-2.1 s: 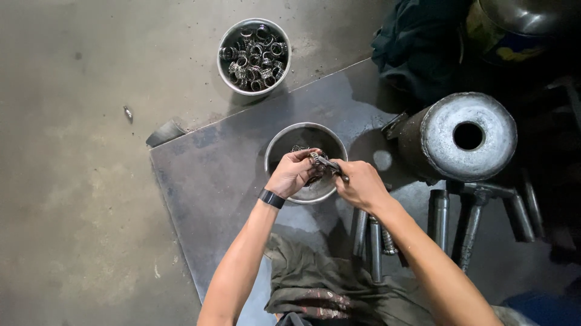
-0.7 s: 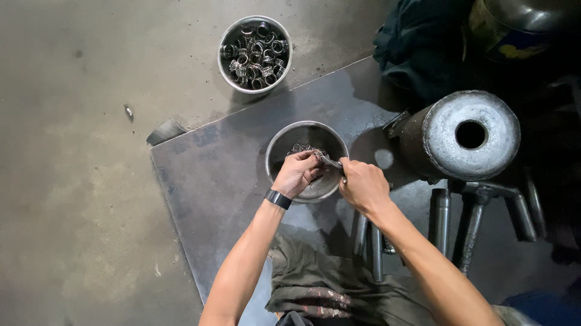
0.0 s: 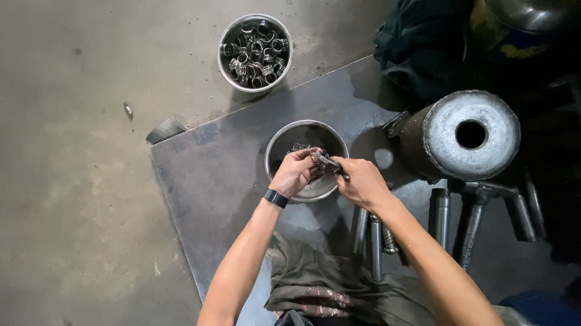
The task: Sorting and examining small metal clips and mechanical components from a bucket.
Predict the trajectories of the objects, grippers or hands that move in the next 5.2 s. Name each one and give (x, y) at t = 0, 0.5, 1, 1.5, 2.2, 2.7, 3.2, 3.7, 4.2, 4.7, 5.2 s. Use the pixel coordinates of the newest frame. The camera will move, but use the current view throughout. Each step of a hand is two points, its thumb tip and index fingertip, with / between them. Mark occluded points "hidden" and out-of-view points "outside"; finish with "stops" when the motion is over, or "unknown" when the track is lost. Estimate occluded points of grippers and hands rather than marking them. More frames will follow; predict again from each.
metal pliers: (332, 165) (334, 165) (334, 165) (335, 165) (344, 159) (344, 158) (341, 162) (333, 163) (327, 167) stops
left hand: (313, 156)/(319, 151) (312, 156)/(319, 151) (315, 156)/(318, 153) (314, 156)/(319, 151) (309, 165)/(310, 159) (313, 160)/(318, 159) (307, 158)/(315, 164) (303, 159)/(314, 165) (310, 160)/(318, 169) (309, 159)/(318, 155) (308, 159)/(317, 156)
right hand: (336, 175)/(330, 160) (338, 174)/(329, 162) (340, 175)/(334, 159) (339, 175)/(333, 159) (349, 171)/(350, 155) (347, 168)/(346, 157) (343, 171)/(343, 159) (335, 171)/(335, 166) (334, 180)/(334, 168) (336, 180)/(328, 165) (335, 179)/(328, 164)

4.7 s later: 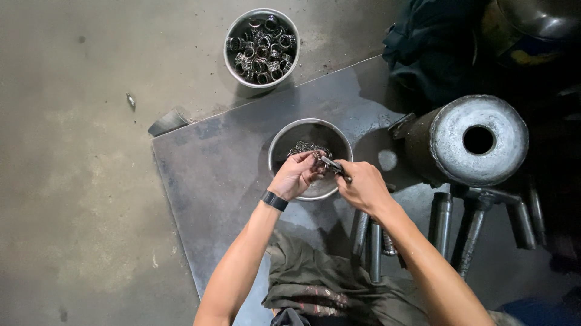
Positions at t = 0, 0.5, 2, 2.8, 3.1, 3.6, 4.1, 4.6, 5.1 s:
metal pliers: (334, 167) (333, 166) (340, 162) (343, 183) (352, 189) (381, 132) (344, 135) (352, 137) (339, 133)
shiny ribbed metal ring: (235, 43) (235, 43) (235, 43) (244, 27) (237, 17) (261, 64) (314, 141) (317, 133) (321, 129)
left hand: (311, 156)/(321, 152) (310, 156)/(320, 154) (301, 149)/(298, 146) (237, 35)/(237, 27) (234, 15)/(224, 12) (275, 67)/(271, 60) (316, 153)/(316, 143) (324, 136)/(321, 133) (323, 138)/(319, 123)
right hand: (338, 178)/(331, 163) (338, 177)/(331, 162) (343, 172)/(340, 163) (356, 193)/(345, 174) (364, 199)/(354, 179) (389, 146)/(387, 134) (368, 146)/(369, 146) (363, 150)/(372, 150) (346, 144)/(353, 140)

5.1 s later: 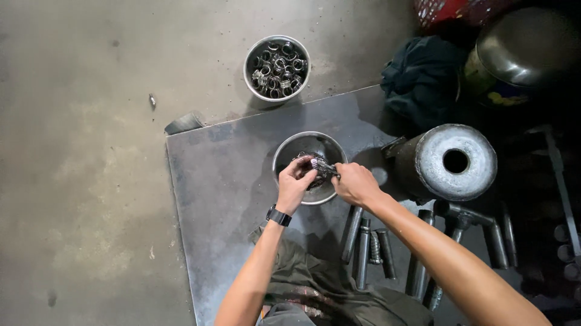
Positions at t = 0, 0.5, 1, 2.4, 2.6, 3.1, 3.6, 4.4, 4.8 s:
left hand: (314, 171)/(312, 158) (304, 166)/(312, 161) (305, 166)/(312, 163) (309, 164)/(315, 161) stops
right hand: (334, 179)/(341, 176) (329, 182)/(327, 174) (330, 180)/(336, 175) stops

